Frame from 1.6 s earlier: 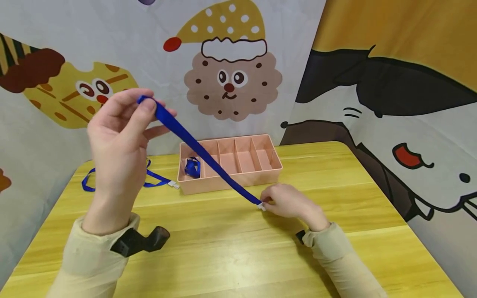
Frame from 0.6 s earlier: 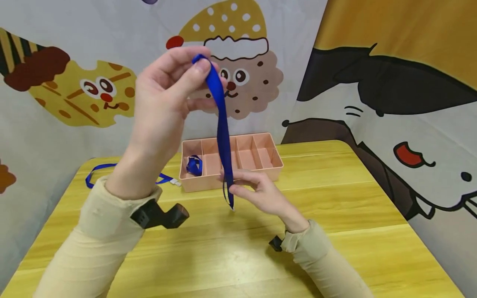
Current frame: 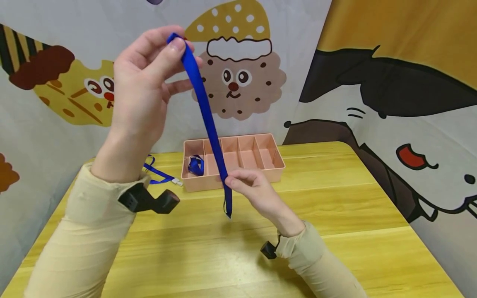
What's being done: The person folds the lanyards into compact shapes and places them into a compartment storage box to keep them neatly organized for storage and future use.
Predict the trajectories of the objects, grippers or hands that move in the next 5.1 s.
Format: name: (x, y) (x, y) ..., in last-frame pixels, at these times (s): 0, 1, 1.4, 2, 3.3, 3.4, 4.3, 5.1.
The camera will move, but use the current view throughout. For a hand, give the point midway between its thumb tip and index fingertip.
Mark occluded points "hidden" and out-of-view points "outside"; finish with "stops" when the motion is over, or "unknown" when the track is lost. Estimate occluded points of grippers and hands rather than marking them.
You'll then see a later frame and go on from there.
blue lanyard with white clip: (209, 126) (238, 167) (244, 184) (242, 181) (249, 183) (251, 184) (248, 184) (247, 180)
left hand: (184, 39) (197, 154) (231, 168) (235, 173) (252, 182) (253, 184) (254, 181) (255, 185)
right hand: (223, 181) (245, 173) (243, 172) (241, 173) (249, 164) (249, 164) (253, 159) (255, 163)

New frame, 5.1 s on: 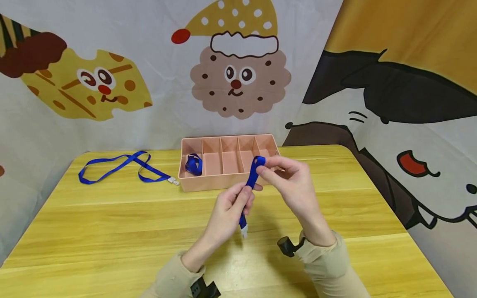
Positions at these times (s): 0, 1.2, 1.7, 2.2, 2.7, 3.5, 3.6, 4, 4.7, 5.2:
blue lanyard with white clip: (250, 184) (252, 183) (252, 184) (252, 184) (254, 183) (262, 186) (262, 186) (259, 185) (256, 185) (235, 181)
left hand: (258, 189) (258, 190) (257, 187) (254, 190) (256, 191) (261, 198) (262, 198) (258, 194) (255, 194) (237, 181)
right hand: (260, 167) (265, 165) (265, 163) (265, 163) (269, 156) (279, 152) (280, 151) (278, 151) (277, 151) (250, 165)

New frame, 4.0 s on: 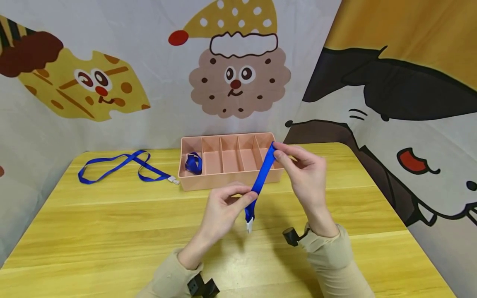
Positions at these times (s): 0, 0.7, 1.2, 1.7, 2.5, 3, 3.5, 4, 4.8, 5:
blue lanyard with white clip: (259, 185) (256, 185) (235, 181) (225, 180) (214, 186) (221, 188) (224, 191) (240, 177) stops
left hand: (258, 194) (256, 194) (237, 182) (223, 175) (216, 168) (226, 174) (229, 175) (236, 174) (241, 180) (242, 179)
right hand: (278, 150) (277, 150) (250, 165) (232, 181) (220, 197) (227, 188) (227, 189) (240, 174) (245, 171) (246, 170)

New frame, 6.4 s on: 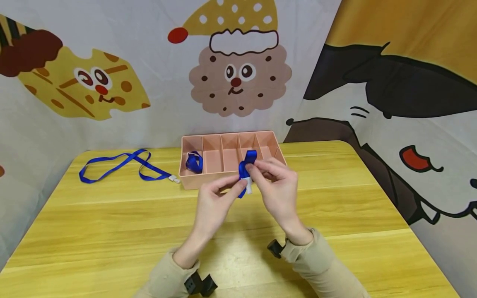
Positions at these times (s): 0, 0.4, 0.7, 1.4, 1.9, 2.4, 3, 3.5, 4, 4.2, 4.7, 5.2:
blue lanyard with white clip: (244, 171) (243, 172) (244, 173) (240, 182) (241, 182) (234, 172) stops
left hand: (247, 179) (244, 180) (245, 181) (241, 180) (240, 178) (235, 172) stops
right hand: (250, 165) (248, 169) (249, 168) (246, 171) (244, 172) (239, 167) stops

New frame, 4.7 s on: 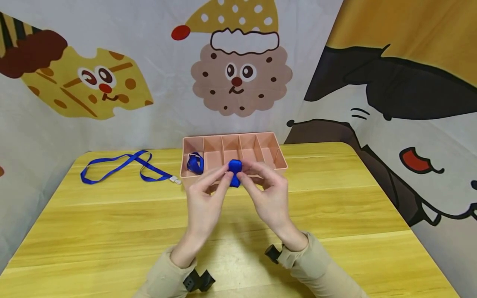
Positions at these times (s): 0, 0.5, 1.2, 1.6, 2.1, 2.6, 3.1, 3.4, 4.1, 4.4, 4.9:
blue lanyard with white clip: (235, 171) (235, 169) (233, 172) (231, 170) (227, 170) (228, 171) (227, 171) (220, 167) (204, 141) (199, 124) (213, 119)
left hand: (232, 170) (233, 171) (233, 172) (230, 170) (227, 170) (227, 169) (226, 169) (219, 166) (205, 137) (200, 121) (215, 118)
right hand: (241, 168) (240, 168) (240, 170) (238, 168) (270, 149) (286, 153) (284, 156) stops

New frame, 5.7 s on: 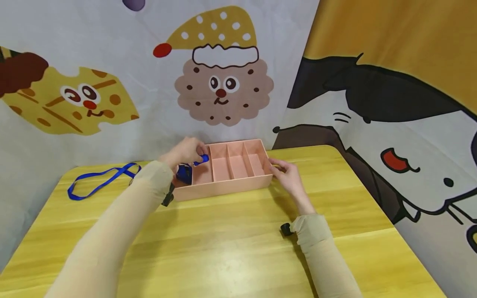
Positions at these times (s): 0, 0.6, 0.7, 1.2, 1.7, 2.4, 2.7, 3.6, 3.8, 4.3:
blue lanyard with white clip: (202, 160) (203, 165) (204, 165) (207, 170) stops
blue lanyard with white clip: (116, 175) (116, 175) (116, 175) (116, 175) (116, 175) (116, 175) (116, 175) (116, 175) (97, 182) (98, 182)
left hand: (205, 157) (206, 163) (206, 163) (209, 162) (197, 154) (160, 178) (147, 184) (81, 185) (73, 185) (78, 194)
right hand: (271, 163) (271, 163) (272, 163) (271, 163) (264, 157) (205, 194) (186, 204) (132, 203) (134, 201) (145, 210)

